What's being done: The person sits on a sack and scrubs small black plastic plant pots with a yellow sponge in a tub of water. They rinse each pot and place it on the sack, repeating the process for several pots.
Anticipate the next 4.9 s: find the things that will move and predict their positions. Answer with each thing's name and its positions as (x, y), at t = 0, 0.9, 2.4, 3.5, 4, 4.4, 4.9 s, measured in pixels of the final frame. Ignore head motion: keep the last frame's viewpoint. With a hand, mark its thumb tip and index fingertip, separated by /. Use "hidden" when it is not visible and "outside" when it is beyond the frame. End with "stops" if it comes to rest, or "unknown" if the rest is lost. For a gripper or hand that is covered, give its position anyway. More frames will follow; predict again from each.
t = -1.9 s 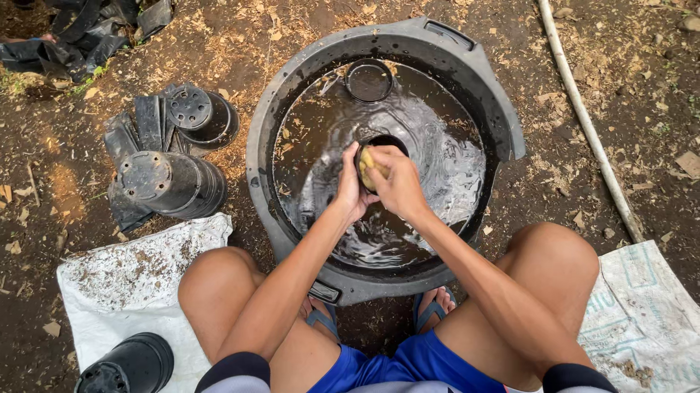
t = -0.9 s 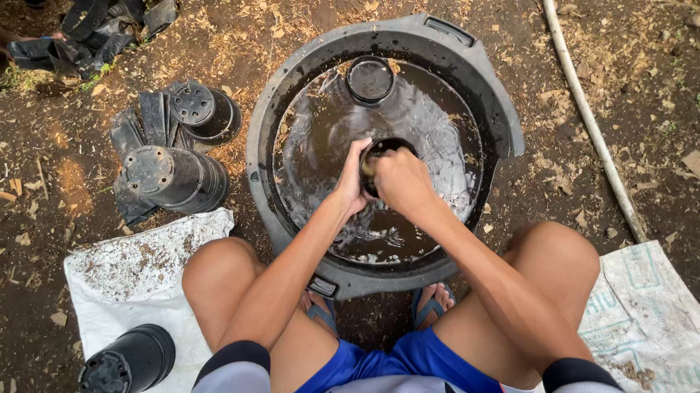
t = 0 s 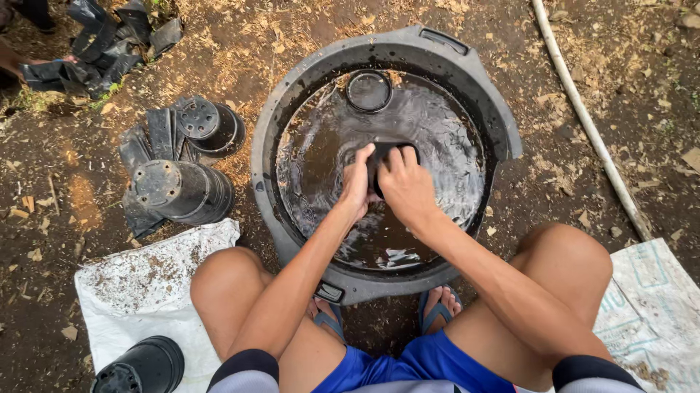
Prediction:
small black plastic plant pot: (389, 166) (372, 163) (357, 149) (380, 163) (379, 161) (373, 151) (379, 150)
yellow sponge: hidden (415, 165) hidden hidden hidden (358, 179) (376, 179)
left hand: (368, 143)/(383, 160) (378, 156)/(351, 140) (323, 134)/(353, 132) (374, 146)/(371, 152) (372, 143)/(370, 151) (349, 134)/(364, 144) (359, 138)/(366, 139)
right hand: (388, 173)/(386, 160) (405, 172)/(425, 159) (404, 165)/(414, 168) (380, 177)/(382, 173) (385, 176)/(383, 170) (366, 185)/(359, 175) (370, 179)/(364, 173)

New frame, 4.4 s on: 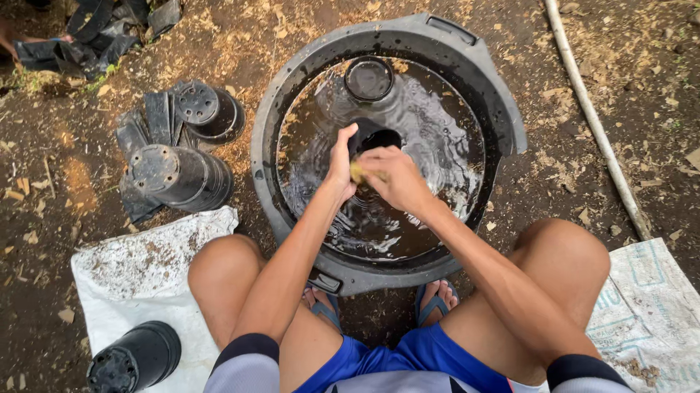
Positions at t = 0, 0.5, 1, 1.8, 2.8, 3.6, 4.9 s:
small black plastic plant pot: (374, 144) (380, 143) (359, 143) (356, 141) (350, 127) (371, 127) (395, 168)
yellow sponge: (359, 171) (377, 172) (412, 145) (414, 169) (418, 140) (428, 117) (391, 169)
left hand: (351, 127)/(366, 137) (361, 131)/(368, 132) (357, 125)/(336, 130) (337, 121)/(349, 129) (316, 106)/(348, 104) (335, 116)/(372, 122) (375, 140)/(399, 149)
right hand: (367, 178)/(360, 168) (371, 172)/(365, 166) (407, 149)/(407, 134) (413, 176)/(413, 163) (419, 150)/(423, 132) (423, 128)/(446, 102) (389, 170)/(386, 164)

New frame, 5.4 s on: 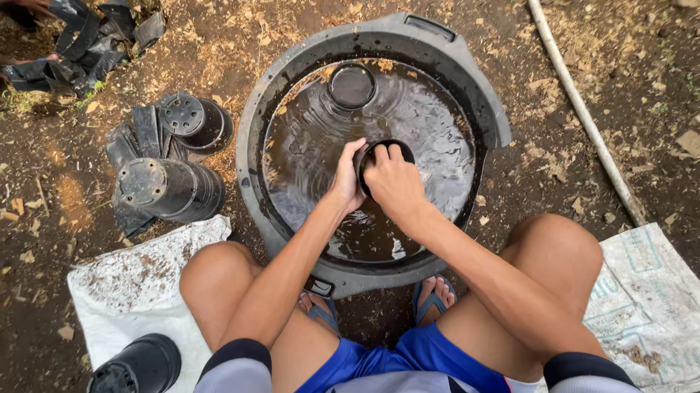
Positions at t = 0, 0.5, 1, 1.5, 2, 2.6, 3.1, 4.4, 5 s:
small black plastic plant pot: (383, 167) (384, 168) (376, 166) (366, 166) (358, 158) (359, 155) (349, 174) (358, 185) (347, 188)
yellow sponge: hidden hidden hidden (365, 170) (406, 138) (401, 130) (396, 151) (390, 180) (377, 180)
left hand: (359, 137)/(378, 148) (361, 141)/(376, 148) (355, 136)/(371, 149) (348, 139)/(364, 147) (331, 137)/(365, 142) (361, 145)/(338, 133) (366, 179)/(348, 151) (372, 197)/(342, 170) (364, 200)/(327, 170)
right hand: (378, 173)/(377, 165) (372, 175)/(370, 174) (378, 175)/(374, 165) (359, 178)/(360, 172) (403, 139)/(397, 122) (403, 136)/(405, 115) (395, 166)/(404, 138) (380, 184)/(393, 172) (368, 186)/(380, 176)

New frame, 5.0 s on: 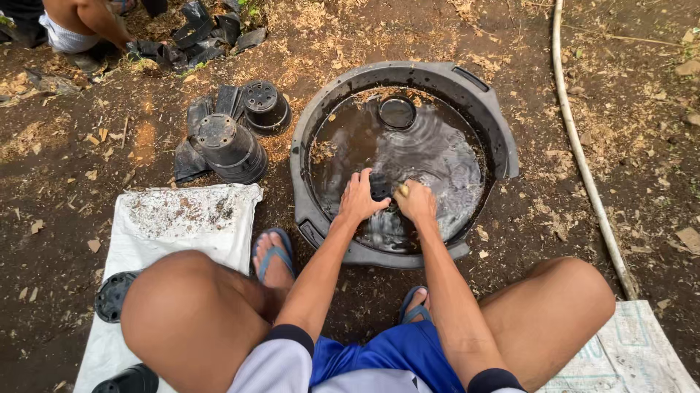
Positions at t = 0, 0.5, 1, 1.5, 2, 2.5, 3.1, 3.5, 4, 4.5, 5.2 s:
small black plastic plant pot: (378, 187) (381, 180) (381, 170) (386, 177) (384, 164) (380, 165) (391, 173) (386, 174) (395, 181) stops
yellow sponge: (404, 190) (413, 189) (424, 188) (411, 194) (413, 191) (421, 178) (428, 165) (399, 168) (387, 177) (382, 177) (394, 189)
left hand: (388, 201)/(367, 167) (391, 195)/(364, 158) (388, 189)/(367, 151) (394, 194)/(372, 158) (388, 163)/(374, 162) (359, 155)/(395, 162) (366, 165)/(398, 170) (368, 162)/(396, 164) (376, 163)/(398, 171) stops
right hand: (396, 191)/(406, 189) (398, 186)/(412, 185) (422, 207)/(431, 177) (415, 210)/(420, 181) (408, 196)/(417, 187) (415, 181)/(427, 172) (430, 159)/(439, 141) (397, 169)/(405, 160) (391, 187)/(384, 180) (388, 178)/(388, 180) (390, 185)/(389, 183)

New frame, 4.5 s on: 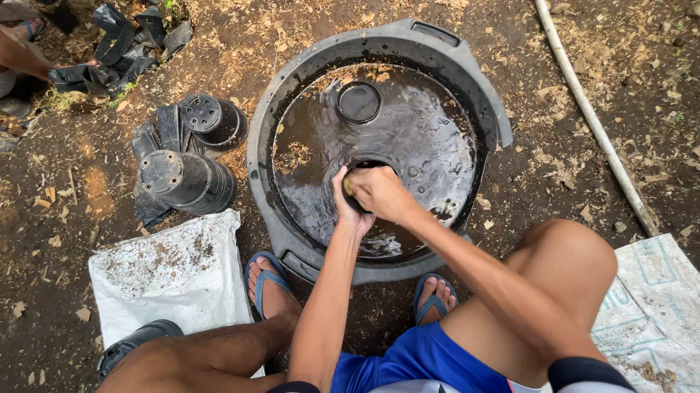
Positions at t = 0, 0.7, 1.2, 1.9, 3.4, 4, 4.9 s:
small black plastic plant pot: (367, 183) (372, 181) (381, 174) (371, 170) (366, 186) (363, 177) (358, 176)
yellow sponge: (350, 187) (367, 197) (366, 168) hidden (369, 184) (402, 169) (406, 176)
left hand: (341, 168)/(368, 167) (342, 167)/(367, 166) (349, 162)/(376, 161) (342, 163)/(369, 162) (341, 168)/(368, 164) (372, 173)/(341, 155) (374, 176)/(335, 163)
right hand: (356, 187)/(357, 187) (362, 194)/(360, 191) (368, 178)/(368, 167) (371, 190)/(357, 178) (381, 184)/(367, 178) (410, 172)/(407, 164) (404, 191)/(416, 165)

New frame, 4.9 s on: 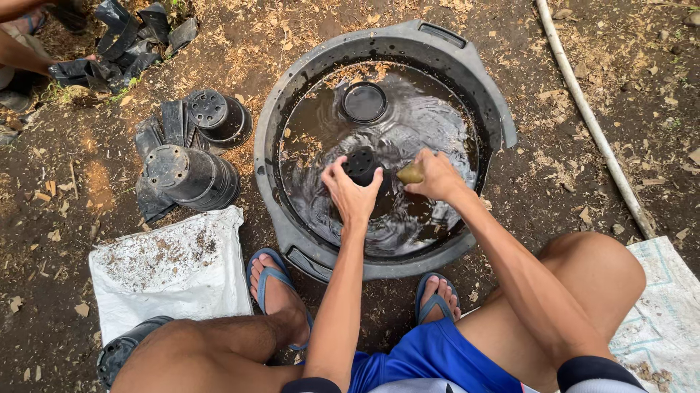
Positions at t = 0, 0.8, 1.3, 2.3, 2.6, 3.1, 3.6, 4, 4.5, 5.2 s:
small black plastic plant pot: (364, 170) (351, 167) (353, 169) (381, 172) (362, 164) (374, 168) (383, 173) (381, 167) (381, 177) (375, 172)
yellow sponge: (411, 174) (425, 142) (428, 138) (399, 167) (391, 175) (400, 170) (407, 151) (412, 135) (386, 145) (380, 180)
left hand: (380, 171)/(342, 156) (330, 164)/(365, 153) (331, 164)/(367, 155) (362, 166)/(376, 164) (352, 161)/(349, 154) (370, 174)/(361, 154) (378, 174)/(370, 158) (396, 181)/(366, 153) (402, 187)/(367, 155) (391, 179)/(366, 153)
right hand: (408, 188)/(421, 162) (414, 145)/(431, 133) (414, 131)/(427, 136) (391, 190)/(389, 186) (387, 172)/(383, 166) (373, 177)/(369, 171) (384, 153)/(384, 169) (401, 134)/(417, 127) (396, 156)/(390, 144) (382, 185)/(373, 173)

